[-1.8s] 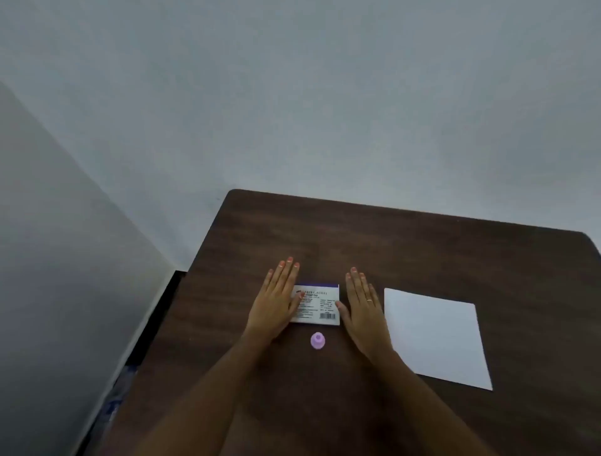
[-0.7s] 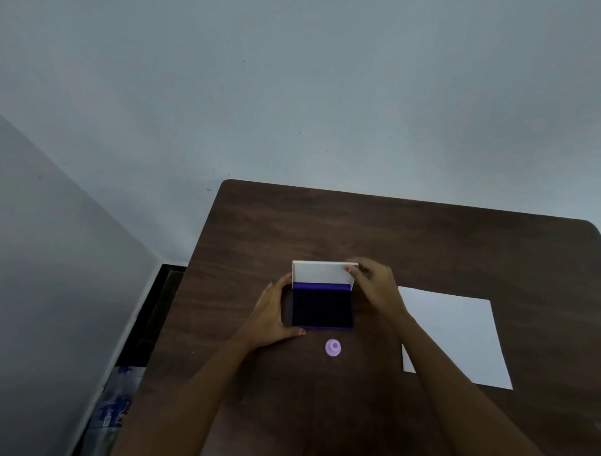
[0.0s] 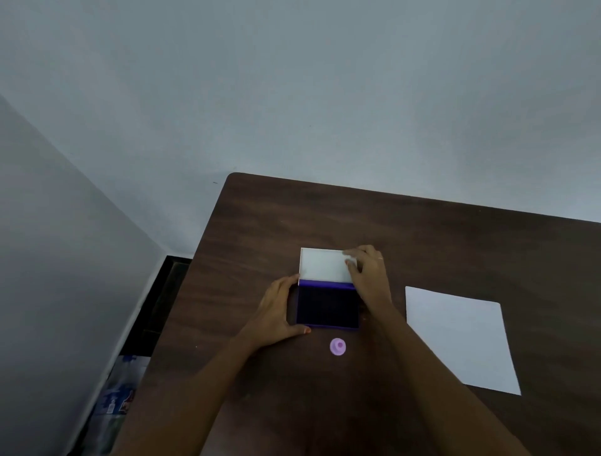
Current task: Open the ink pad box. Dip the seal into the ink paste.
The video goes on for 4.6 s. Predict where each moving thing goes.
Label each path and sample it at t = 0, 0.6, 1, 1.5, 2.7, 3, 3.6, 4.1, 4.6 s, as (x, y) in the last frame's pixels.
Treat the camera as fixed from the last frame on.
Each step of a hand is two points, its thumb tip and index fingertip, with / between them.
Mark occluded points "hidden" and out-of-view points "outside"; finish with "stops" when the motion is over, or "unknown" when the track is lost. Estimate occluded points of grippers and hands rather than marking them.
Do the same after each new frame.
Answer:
small pink seal stamp: (338, 346) (337, 347) (350, 335) (361, 321) (314, 295) stops
stamp cap with yellow smiley: hidden hidden (338, 337) (339, 324) (320, 352) stops
left hand: (311, 329)/(302, 274) (313, 345)/(318, 314) (341, 347)/(340, 326) (344, 333)/(341, 316) (304, 321)/(299, 297) (307, 324)/(294, 286) (311, 324)/(298, 278) stops
right hand: (349, 260)/(345, 255) (333, 349)/(331, 341) (345, 336)/(337, 328) (362, 323)/(351, 314) (312, 294)/(313, 289) (311, 293)/(312, 289) (306, 299)/(311, 279) (307, 291)/(311, 294) (306, 289)/(309, 292)

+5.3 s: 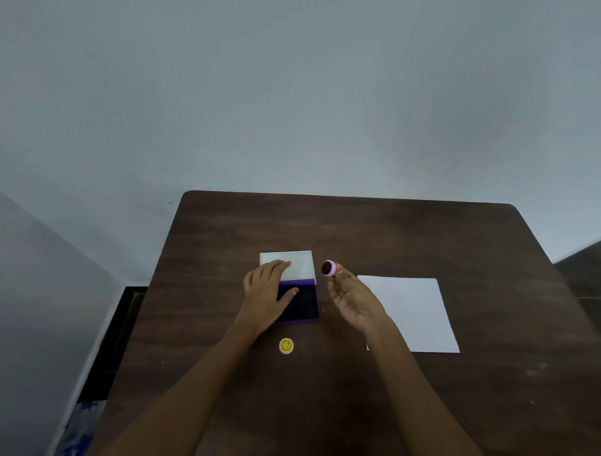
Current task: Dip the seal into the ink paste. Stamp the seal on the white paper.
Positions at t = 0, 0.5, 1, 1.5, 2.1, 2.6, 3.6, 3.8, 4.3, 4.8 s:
small pink seal stamp: (330, 269) (415, 277) (451, 285) (438, 282) (434, 282) (431, 283) (433, 282) (447, 280) (468, 278) (463, 276)
left hand: (294, 286)/(287, 260) (363, 301)/(364, 280) (418, 315)/(410, 280) (417, 317)/(408, 282) (419, 318)/(408, 282) (420, 318)/(409, 282) (420, 317)/(408, 282) (419, 317)/(406, 285) (417, 318)/(404, 288) (419, 318)/(404, 289)
right hand: (332, 269)/(329, 265) (417, 277)/(413, 274) (448, 282)/(451, 281) (437, 278)/(437, 279) (433, 279)/(434, 279) (430, 279)/(433, 281) (432, 276)/(432, 281) (443, 277)/(442, 277) (471, 269)/(466, 280) (466, 265)/(461, 276)

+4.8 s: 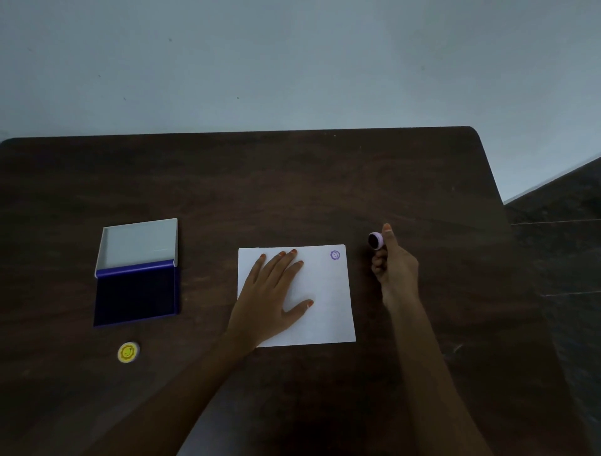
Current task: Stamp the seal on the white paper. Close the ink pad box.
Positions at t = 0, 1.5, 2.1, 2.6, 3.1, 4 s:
small pink seal stamp: (377, 241) (152, 324) (148, 329) (114, 340) (125, 339) (145, 349)
stamp cap with yellow smiley: (128, 353) (128, 353) (114, 336) (90, 347) (104, 345) hidden
left hand: (312, 300)/(301, 262) (120, 373)/(99, 326) (109, 341)/(112, 328) (73, 362)/(101, 332) (94, 355)/(101, 337) (72, 284)/(77, 270)
right hand: (382, 226)/(374, 241) (141, 319)/(137, 326) (136, 329)/(133, 333) (102, 336)/(105, 337) (104, 342)/(118, 331) (140, 305)/(154, 301)

